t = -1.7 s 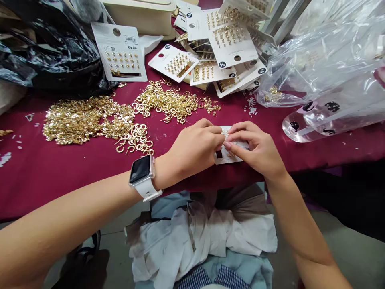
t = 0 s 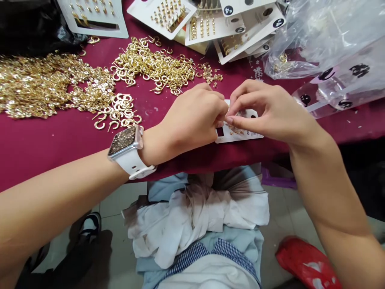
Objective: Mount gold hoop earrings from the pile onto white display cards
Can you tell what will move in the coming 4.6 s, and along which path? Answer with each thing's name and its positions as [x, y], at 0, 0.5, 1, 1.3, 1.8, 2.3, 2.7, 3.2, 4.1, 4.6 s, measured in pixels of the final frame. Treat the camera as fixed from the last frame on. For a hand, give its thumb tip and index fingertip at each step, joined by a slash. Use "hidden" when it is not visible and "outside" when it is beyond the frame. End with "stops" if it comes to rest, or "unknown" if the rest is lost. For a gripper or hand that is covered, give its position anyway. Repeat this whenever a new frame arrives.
right hand: [221, 121]/[228, 123] [223, 122]/[229, 124] [229, 119]/[229, 124] [229, 120]/[229, 125] [228, 120]/[230, 124] [230, 119]/[230, 124] [231, 119]/[230, 124] [232, 117]/[227, 122] [231, 118]/[225, 125] [226, 117]/[221, 124]

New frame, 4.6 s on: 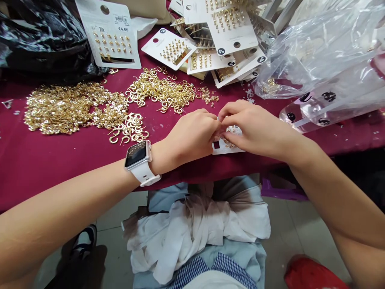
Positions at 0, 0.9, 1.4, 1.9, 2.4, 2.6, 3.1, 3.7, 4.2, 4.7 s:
white earring display card: [232, 136] [232, 127] [231, 127] [230, 129] [224, 129] [223, 130] [223, 129] [227, 125] [225, 127] [222, 128]
left hand: [206, 136]/[211, 140] [216, 131]/[208, 136] [226, 136]/[220, 136] [235, 150]/[222, 148] [231, 150]/[227, 143] [230, 149]/[226, 140] [224, 147]/[223, 142] [226, 150]/[224, 147] [226, 149]/[221, 148] [229, 143]/[221, 149]
right hand: [222, 133]/[218, 138] [249, 108]/[242, 103] [250, 105]/[248, 107] [268, 94]/[266, 95] [242, 129]/[238, 131] [240, 128]/[232, 132] [237, 129]/[232, 135] [233, 131]/[232, 133] [233, 132]/[231, 135] [233, 133]/[226, 137]

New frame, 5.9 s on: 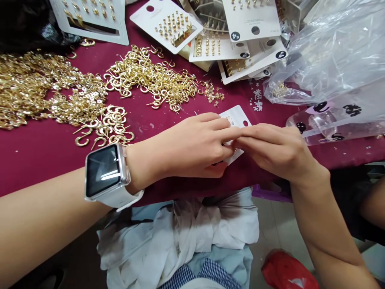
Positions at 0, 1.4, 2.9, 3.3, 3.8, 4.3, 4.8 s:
right hand: [244, 141]/[234, 142] [248, 143]/[243, 151] [250, 138]/[243, 148] [250, 140]/[244, 149] [251, 140]/[244, 150] [242, 140]/[239, 147] [241, 139]/[236, 143]

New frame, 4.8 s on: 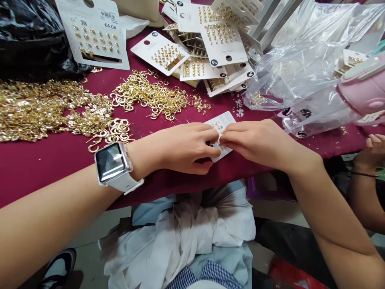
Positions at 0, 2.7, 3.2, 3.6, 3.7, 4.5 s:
gold hoop earring: hidden [128, 144] [129, 155] [137, 162] stops
left hand: [209, 159]/[213, 158] [122, 169]/[139, 156] [122, 161]/[128, 149] [127, 162]/[129, 160] [126, 161]/[127, 160] [136, 165]/[137, 167]

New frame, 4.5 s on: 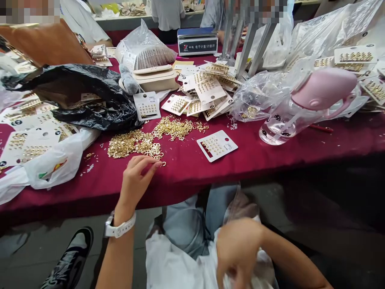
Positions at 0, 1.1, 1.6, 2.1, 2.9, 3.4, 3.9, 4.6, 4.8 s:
white earring display card: [217, 145] [219, 145] [189, 165] [188, 168] [188, 171] [98, 188] [125, 184] [165, 176] [163, 176]
gold hoop earring: [164, 164] [164, 164] [164, 164] [164, 164] [164, 164] [164, 164] [172, 171] [188, 185] [188, 184]
left hand: [161, 163]/[162, 166] [220, 159]/[212, 129] [194, 187]/[204, 149] [197, 199]/[203, 151] [194, 205]/[205, 156] [99, 218]/[125, 157] [146, 207]/[153, 157] [192, 202]/[175, 148] [191, 201]/[172, 149]
right hand: outside/[226, 280] [233, 163]/[230, 163] [227, 180]/[222, 180] [210, 185]/[206, 187] [207, 190]/[204, 186] [176, 167]/[173, 160] [166, 165]/[167, 166] [194, 186]/[188, 186] [194, 184]/[187, 185]

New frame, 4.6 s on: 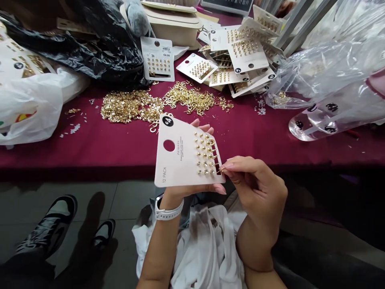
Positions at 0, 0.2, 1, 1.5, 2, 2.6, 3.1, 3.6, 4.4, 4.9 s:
white earring display card: [189, 153] [187, 153] [188, 148] [251, 121] [230, 136] [230, 132] stops
left hand: [233, 192]/[206, 118] [230, 191]/[202, 118] [231, 184]/[200, 121] [243, 153]/[230, 140] [220, 148]/[220, 145] [215, 144]/[213, 147] [215, 140]/[214, 140] [210, 137]/[216, 142] [213, 139]/[215, 141] [214, 139]/[214, 141]
right hand: [227, 171]/[226, 171] [227, 169]/[224, 169] [224, 184]/[219, 151] [233, 154]/[228, 142] [231, 157]/[224, 144] [224, 160]/[213, 143] unknown

